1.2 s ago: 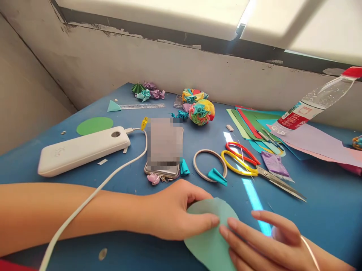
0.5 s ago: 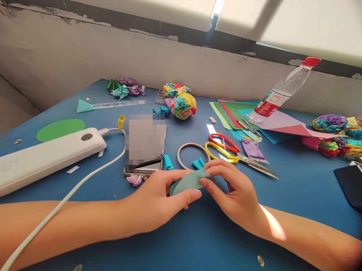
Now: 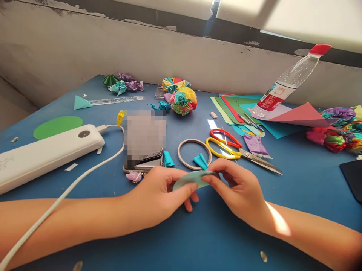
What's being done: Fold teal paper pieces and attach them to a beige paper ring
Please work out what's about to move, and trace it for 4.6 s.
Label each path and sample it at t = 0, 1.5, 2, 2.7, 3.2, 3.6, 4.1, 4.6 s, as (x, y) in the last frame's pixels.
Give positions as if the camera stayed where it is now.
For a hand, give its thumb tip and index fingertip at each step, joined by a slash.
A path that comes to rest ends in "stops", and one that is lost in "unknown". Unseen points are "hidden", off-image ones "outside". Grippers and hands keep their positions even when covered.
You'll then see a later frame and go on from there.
light teal paper circle: (194, 180) (197, 168) (196, 177) (195, 176) (201, 187) (201, 191) (196, 186) (198, 190)
left hand: (199, 186)/(199, 198) (190, 165)/(187, 181) (200, 176)/(194, 185) (191, 169)/(196, 162) (186, 169)/(205, 173) (205, 184)/(202, 178) (204, 188)/(203, 183) (201, 188)/(204, 188)
right hand: (205, 174)/(207, 177) (218, 186)/(210, 181) (222, 197)/(207, 177) (213, 173)/(202, 164) (227, 181)/(209, 180) (228, 193)/(208, 176) (208, 184)/(203, 183) (208, 187)/(203, 186)

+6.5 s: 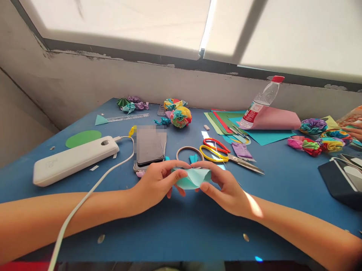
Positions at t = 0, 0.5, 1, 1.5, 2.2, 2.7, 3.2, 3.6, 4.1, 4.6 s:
light teal paper circle: (192, 178) (194, 175) (189, 168) (187, 176) (192, 188) (193, 194) (192, 198) (192, 193) (198, 185) (197, 186)
left hand: (188, 171)/(191, 167) (189, 171)/(185, 186) (187, 164)/(188, 172) (182, 164)/(184, 177) (193, 174)/(192, 190) (194, 182)/(192, 197) (192, 186)/(194, 198) (193, 201)/(205, 197) (185, 189)/(204, 183) (182, 188)/(194, 193)
right hand: (202, 187)/(193, 166) (204, 179)/(199, 157) (200, 175)/(194, 176) (207, 178)/(193, 170) (209, 184)/(192, 176) (209, 192)/(193, 183) (206, 203)/(191, 191) (208, 205)/(193, 191) (208, 199)/(196, 175) (198, 180)/(197, 184)

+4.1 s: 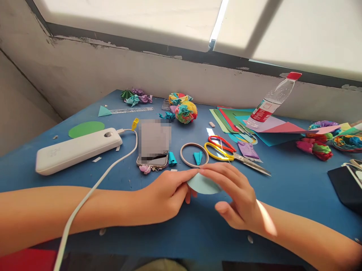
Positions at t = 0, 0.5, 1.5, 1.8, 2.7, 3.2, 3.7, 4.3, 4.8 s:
light teal paper circle: (203, 184) (202, 184) (200, 189) (198, 189) (200, 181) (201, 177) (201, 188) (201, 182) (202, 185)
left hand: (189, 187)/(209, 182) (186, 186)/(198, 191) (198, 187)/(182, 199) (197, 191)/(178, 196) (193, 182)/(185, 190) (192, 182)/(194, 179) (200, 182)/(199, 197) (200, 181)/(197, 190) (196, 185)/(192, 194)
right hand: (215, 199)/(202, 173) (203, 178)/(202, 182) (201, 182)/(201, 190) (201, 182)/(208, 196) (207, 179)/(216, 193) (209, 179)/(214, 187) (213, 190)/(202, 183) (205, 189)/(200, 175) (200, 180)/(203, 183)

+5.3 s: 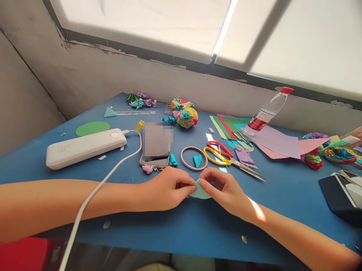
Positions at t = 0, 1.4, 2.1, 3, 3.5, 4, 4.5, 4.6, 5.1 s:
light teal paper circle: (201, 190) (199, 184) (199, 183) (196, 172) (193, 167) (192, 171) (190, 170) (189, 169) (189, 176)
left hand: (195, 188)/(184, 199) (201, 189)/(181, 190) (194, 180)/(181, 186) (191, 175)/(190, 173) (192, 168)/(191, 167) (194, 176)/(197, 188) (193, 166)/(191, 183) (193, 165)/(192, 182) (192, 168)/(194, 187)
right hand: (200, 180)/(202, 187) (190, 193)/(202, 193) (199, 182)/(213, 191) (199, 175)/(205, 189) (197, 169)/(196, 169) (200, 187)/(191, 179) (195, 184)/(188, 173) (192, 184)/(187, 174) (203, 180)/(195, 172)

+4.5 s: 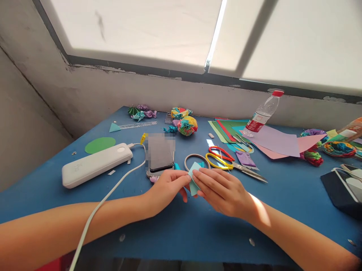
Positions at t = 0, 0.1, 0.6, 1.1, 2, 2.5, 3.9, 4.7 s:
light teal paper circle: (194, 179) (194, 179) (194, 185) (194, 189) (199, 185) (197, 183) (195, 184) (200, 193)
left hand: (196, 176)/(197, 192) (196, 174)/(197, 190) (196, 178)/(199, 195) (191, 183)/(194, 187) (197, 178)/(200, 185) (203, 187)/(207, 182) (196, 185)/(197, 187) (195, 187)/(193, 198)
right hand: (200, 192)/(193, 182) (198, 192)/(192, 183) (207, 188)/(199, 181) (202, 187)/(199, 188) (197, 191)/(198, 185) (193, 190)/(196, 175) (202, 182)/(202, 180) (203, 185)/(201, 188)

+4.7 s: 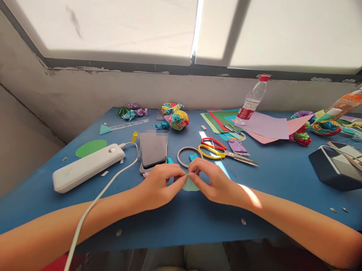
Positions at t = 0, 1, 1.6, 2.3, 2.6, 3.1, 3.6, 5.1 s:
light teal paper circle: (190, 183) (190, 186) (193, 185) (192, 188) stops
left hand: (186, 178)/(184, 188) (187, 181)/(181, 191) (188, 185)/(178, 197) (190, 182)/(181, 197) (190, 182)/(182, 195) (189, 182)/(178, 191) (189, 182)/(177, 191) (190, 183)/(188, 189)
right hand: (192, 175)/(191, 178) (187, 187)/(194, 192) (189, 193)/(193, 195) (189, 179)/(198, 185) (188, 184)/(207, 191) (189, 182)/(193, 189) (194, 181)/(191, 183) (202, 176)/(202, 184)

